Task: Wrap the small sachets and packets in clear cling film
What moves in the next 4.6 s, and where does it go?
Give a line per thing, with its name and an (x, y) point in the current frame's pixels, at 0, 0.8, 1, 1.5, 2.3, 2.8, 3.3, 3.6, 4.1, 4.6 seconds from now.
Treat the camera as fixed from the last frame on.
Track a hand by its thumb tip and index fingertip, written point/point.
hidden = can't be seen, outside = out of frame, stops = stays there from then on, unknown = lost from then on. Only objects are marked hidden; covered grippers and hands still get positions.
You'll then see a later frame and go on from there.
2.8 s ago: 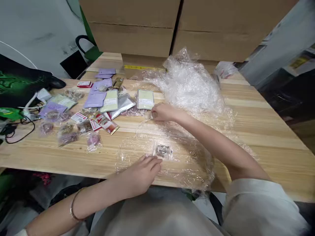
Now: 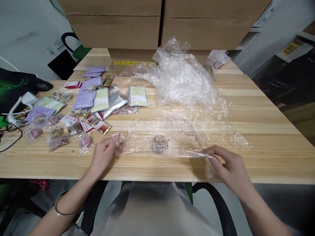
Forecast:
small clear packet of dark pieces: (159, 144) (151, 145) (153, 144) (153, 145) hidden hidden hidden hidden hidden hidden
cling film sheet: (162, 140) (154, 140) (155, 141) (155, 144) (160, 143) (158, 144) (149, 147) (147, 146) (159, 149) (161, 151)
left hand: (119, 137)/(118, 152) (131, 159)/(142, 146) (126, 149)/(136, 144) (124, 142)/(126, 145) (165, 154)/(163, 137) (161, 161)/(167, 152) (126, 140)/(121, 134) (135, 133)/(133, 138) (157, 162)/(162, 147) (159, 173)/(165, 152)
right hand: (204, 154)/(200, 156) (181, 162)/(169, 147) (183, 151)/(174, 147) (184, 138)/(185, 144) (187, 154)/(183, 141) (162, 149)/(163, 152) (148, 146)/(151, 138) (148, 160)/(143, 145) (156, 160)/(150, 160) (182, 151)/(176, 150)

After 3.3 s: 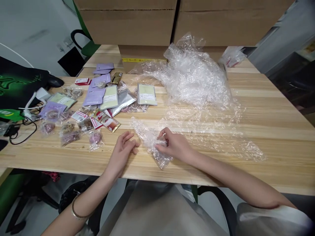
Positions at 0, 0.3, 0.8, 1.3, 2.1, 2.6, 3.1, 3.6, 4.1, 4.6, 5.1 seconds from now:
cling film sheet: (157, 146) (155, 145) (168, 149) (169, 151) (249, 106) (228, 65) stops
cling film sheet: (209, 131) (209, 131) (209, 131) (209, 131) (209, 131) (209, 131) (200, 125) (185, 132) (178, 154) (176, 151) (176, 151)
left hand: (135, 138)/(130, 132) (145, 132)/(142, 136) (167, 162)/(173, 147) (168, 174)/(175, 152) (165, 124)/(168, 125) (166, 121)/(167, 124) (168, 127)/(168, 123) (156, 143)/(158, 146) (161, 148)/(164, 134) (131, 130)/(134, 122) (113, 128)/(117, 116)
right hand: (156, 146)/(160, 137) (158, 159)/(153, 144) (166, 160)/(159, 160) (194, 153)/(187, 152) (260, 104)/(260, 107) unknown

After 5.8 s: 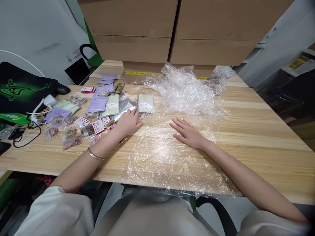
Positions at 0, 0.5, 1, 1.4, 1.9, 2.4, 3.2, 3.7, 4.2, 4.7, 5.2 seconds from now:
cling film sheet: (172, 157) (172, 157) (172, 157) (172, 157) (172, 157) (172, 157) (170, 151) (171, 153) (171, 146) (177, 148) (177, 151)
small clear packet of dark herbs: hidden hidden hidden hidden (178, 150) (174, 154) (174, 154) (174, 154) (168, 159) stops
small clear packet with round contents: hidden hidden hidden hidden (178, 143) (174, 144) (174, 144) (174, 144) (174, 144) (171, 138) (186, 166)
left hand: (143, 121)/(139, 111) (144, 117)/(139, 110) (131, 120)/(135, 108) (170, 150)/(180, 141) (177, 160)/(174, 138) (145, 145)/(155, 144) (138, 139)/(137, 141) (141, 157)/(150, 150) (140, 145)/(144, 152) (143, 151)/(149, 149) (144, 143)/(145, 148)
right hand: (174, 137)/(169, 123) (174, 137)/(169, 123) (175, 136)/(169, 124) (185, 125)/(177, 119) (186, 149)/(179, 134) (199, 158)/(190, 155) (217, 144)/(211, 143) (206, 183)/(196, 159) (208, 160)/(203, 167) (168, 144)/(165, 133) (198, 173)/(194, 168)

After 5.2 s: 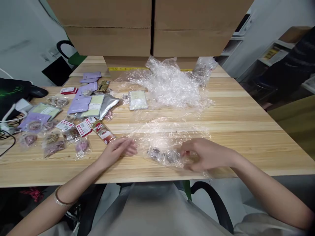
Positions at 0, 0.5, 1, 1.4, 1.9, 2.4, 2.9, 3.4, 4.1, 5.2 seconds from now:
cling film sheet: (166, 144) (163, 138) (162, 136) (160, 134) (161, 134) (159, 134) (162, 132) (163, 131) (150, 131) (164, 131)
small clear packet of dark herbs: (155, 154) (155, 151) (155, 147) (157, 139) (157, 140) (155, 138) (157, 133) hidden hidden hidden
small clear packet with round contents: (171, 157) (171, 151) (170, 146) (170, 137) (172, 138) (169, 136) (171, 132) (168, 130) hidden hidden
left hand: (131, 140)/(135, 145) (129, 142)/(128, 133) (130, 146)/(137, 144) (131, 135)/(129, 140) (135, 152)/(142, 143) (129, 136)/(130, 131) (137, 134)/(140, 136) (157, 149)/(165, 138) (147, 142)/(151, 142) (157, 144)/(166, 133)
right hand: (185, 162)/(183, 158) (192, 136)/(193, 133) (191, 144)/(180, 142) (191, 134)/(192, 139) (194, 145)/(183, 137) (189, 133)/(190, 126) (187, 131)/(184, 131) (188, 135)/(195, 125) (162, 141)/(163, 125) (164, 135)/(162, 130)

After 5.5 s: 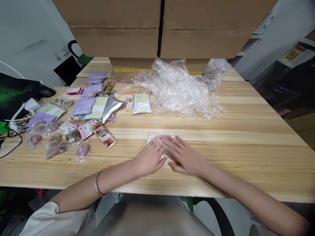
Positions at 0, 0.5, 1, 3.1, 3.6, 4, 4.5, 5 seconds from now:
cling film sheet: (160, 141) (172, 142) hidden (215, 75) stops
cling film sheet: hidden hidden hidden (161, 161) (164, 159) (170, 154) (173, 155) (170, 158)
left hand: (166, 158)/(168, 146) (166, 153)/(174, 143) (175, 133)/(180, 126) (133, 141)/(129, 149) (138, 138)/(139, 146) (131, 136)/(123, 142) (159, 156)/(163, 138) (129, 119)/(130, 111)
right hand: (171, 162)/(162, 143) (179, 154)/(171, 145) unknown

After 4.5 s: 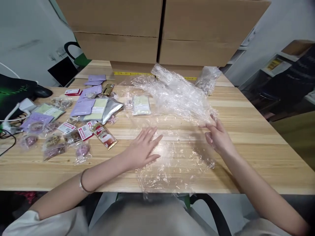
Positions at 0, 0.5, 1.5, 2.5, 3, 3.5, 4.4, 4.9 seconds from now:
cling film sheet: (172, 154) (170, 157) (170, 157) (170, 157) (170, 157) (168, 140) (169, 135) (165, 137)
pale green labelled sachet: (98, 109) (98, 109) hidden (169, 148) (170, 146) (168, 141) (159, 132) (167, 142)
silver foil pouch: (112, 108) (111, 106) hidden (167, 160) (173, 158) (171, 154) (161, 143) (165, 150)
left hand: (160, 155)/(163, 138) (130, 120)/(130, 112) unknown
right hand: (206, 124)/(210, 114) (165, 155)/(158, 137) (161, 152)/(157, 134) (184, 165)/(173, 149) (215, 155)/(204, 149) (209, 147)/(202, 143) (204, 136)/(208, 132) (185, 154)/(176, 143)

